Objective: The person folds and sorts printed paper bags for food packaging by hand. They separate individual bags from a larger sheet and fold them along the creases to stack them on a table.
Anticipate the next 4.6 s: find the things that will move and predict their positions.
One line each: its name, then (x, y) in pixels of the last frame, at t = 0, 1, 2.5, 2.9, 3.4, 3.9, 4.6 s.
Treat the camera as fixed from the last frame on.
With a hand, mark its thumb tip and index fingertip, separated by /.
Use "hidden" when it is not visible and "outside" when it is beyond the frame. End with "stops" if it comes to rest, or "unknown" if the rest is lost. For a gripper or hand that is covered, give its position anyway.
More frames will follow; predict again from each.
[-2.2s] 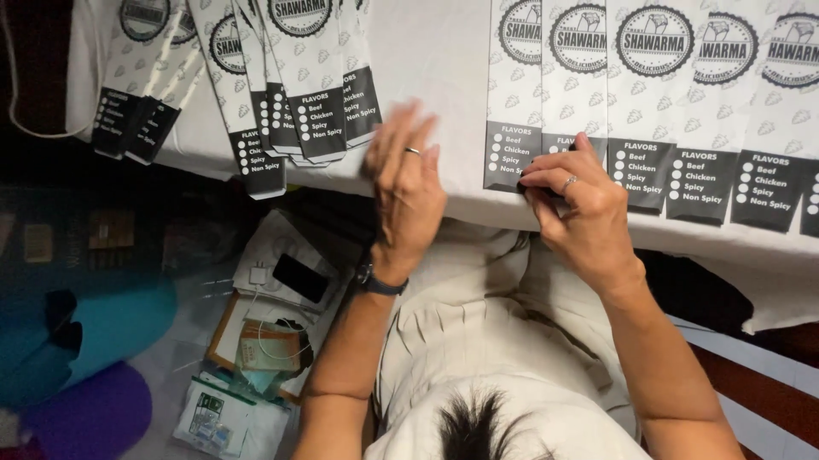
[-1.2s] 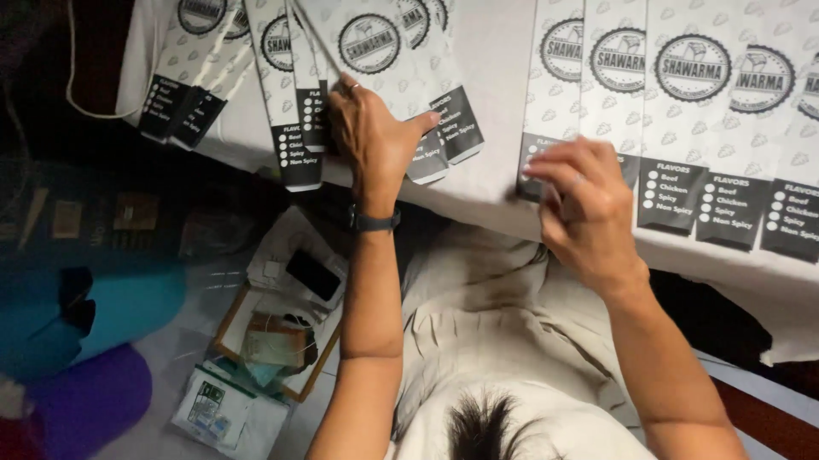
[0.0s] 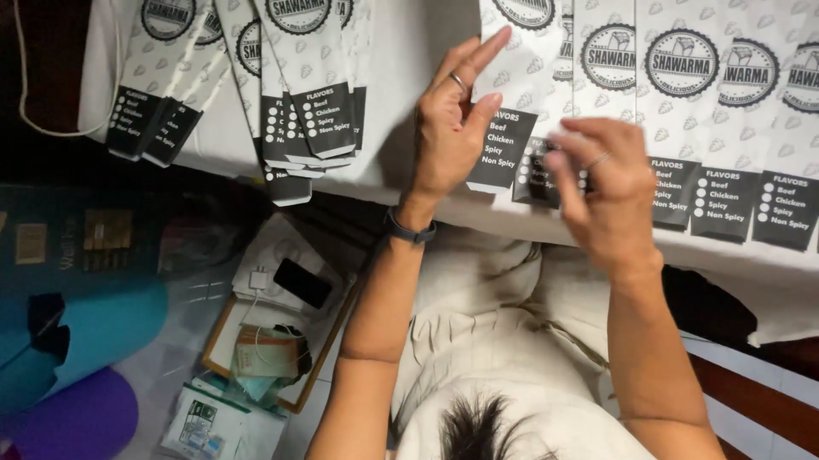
printed shawarma paper bag: (514, 74) (497, 87) stops
printed shawarma paper bag: (308, 54) (308, 54) (284, 50) (298, 71) (437, 73) (439, 81) (439, 86)
stack of printed shawarma paper bags: (297, 77) (297, 77) (274, 68) (257, 72) (265, 78) stops
left hand: (494, 99)/(496, 36) (483, 198)/(488, 175) (318, 114)/(301, 95) (302, 101)/(291, 115) (436, 142)/(431, 119) (432, 162)/(427, 142) (419, 188)/(420, 174)
right hand: (550, 153)/(555, 132) (534, 170)/(552, 150) (500, 192)/(498, 188) (496, 192)/(496, 191) (496, 194)/(492, 187) (500, 191)/(489, 181) (427, 189)/(433, 183)

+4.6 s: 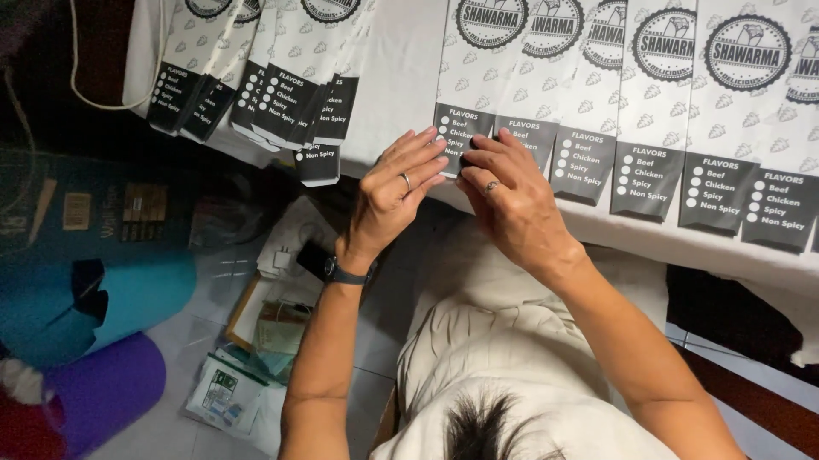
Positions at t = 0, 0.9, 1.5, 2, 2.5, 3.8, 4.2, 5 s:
printed shawarma paper bag: hidden hidden hidden hidden (220, 31) (396, 62) (416, 58) (411, 63)
stack of printed shawarma paper bags: (303, 57) (296, 53) (312, 62) (240, 41) (223, 30) (225, 66) stops
left hand: (449, 176)/(452, 161) (383, 93)/(294, 34) (350, 100)/(258, 54) (284, 75)/outside (225, 64)/(220, 76) (407, 115)/(417, 71) (431, 101)/(441, 65) (396, 167)/(394, 148)
right hand: (458, 177)/(464, 171) (468, 170)/(466, 178) (467, 174)/(465, 178) (469, 173)/(465, 178) (469, 175)/(465, 178) (473, 169)/(455, 164) (472, 169)/(453, 161) (399, 167)/(405, 160)

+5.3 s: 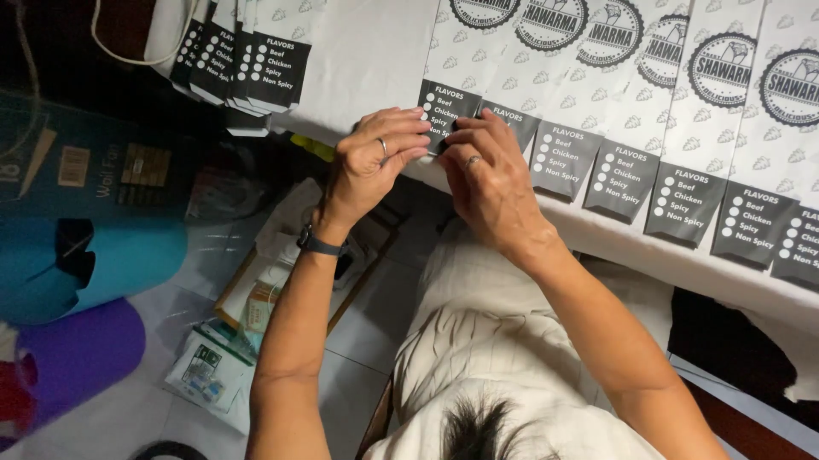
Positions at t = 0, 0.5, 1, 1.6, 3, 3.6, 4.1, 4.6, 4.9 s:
printed shawarma paper bag: (287, 18) (287, 18) (281, 20) (322, 39) (403, 46) (407, 36) stops
stack of printed shawarma paper bags: (262, 33) (262, 33) (262, 33) (262, 33) (262, 33) (262, 33) (249, 28) (242, 28) (230, 28)
left hand: (431, 148)/(432, 141) (434, 144)/(429, 134) (312, 76)/(284, 46) (327, 67)/(337, 69) (371, 134)/(371, 124) (318, 78)/(307, 52) (249, 32)/(253, 38) (257, 15)/outside (256, 2)/outside
right hand: (439, 153)/(447, 155) (444, 150)/(450, 153) (448, 145)/(446, 152) (453, 148)/(444, 151) (383, 136)/(390, 140) (401, 130)/(391, 137) stops

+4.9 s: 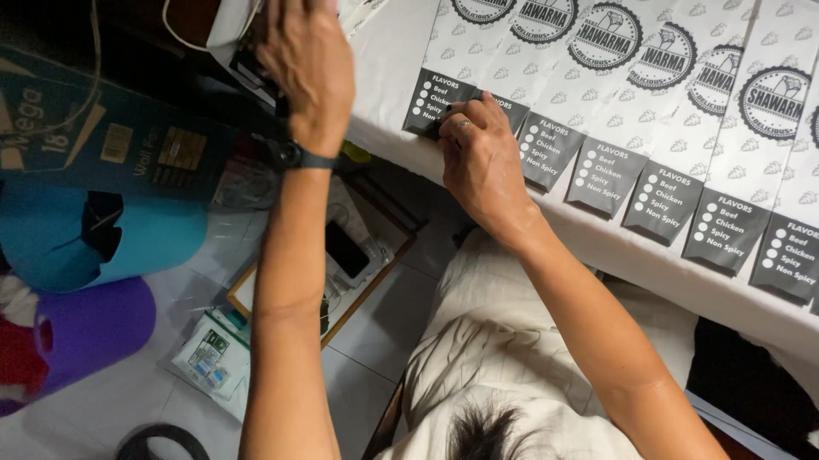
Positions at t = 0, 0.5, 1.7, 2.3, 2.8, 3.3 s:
printed shawarma paper bag: (343, 13) (404, 33) (402, 18) (412, 11) stops
stack of printed shawarma paper bags: (307, 18) outside stops
left hand: outside (389, 83)/(404, 45) (370, 108)/(372, 104) (371, 99)/(368, 96) (366, 99)/(369, 93) (370, 100)/(372, 86)
right hand: (454, 132)/(444, 137) (455, 131)/(442, 130) (378, 116)/(383, 114) (395, 108)/(395, 113) (401, 107)/(397, 114) (388, 102)/(394, 113)

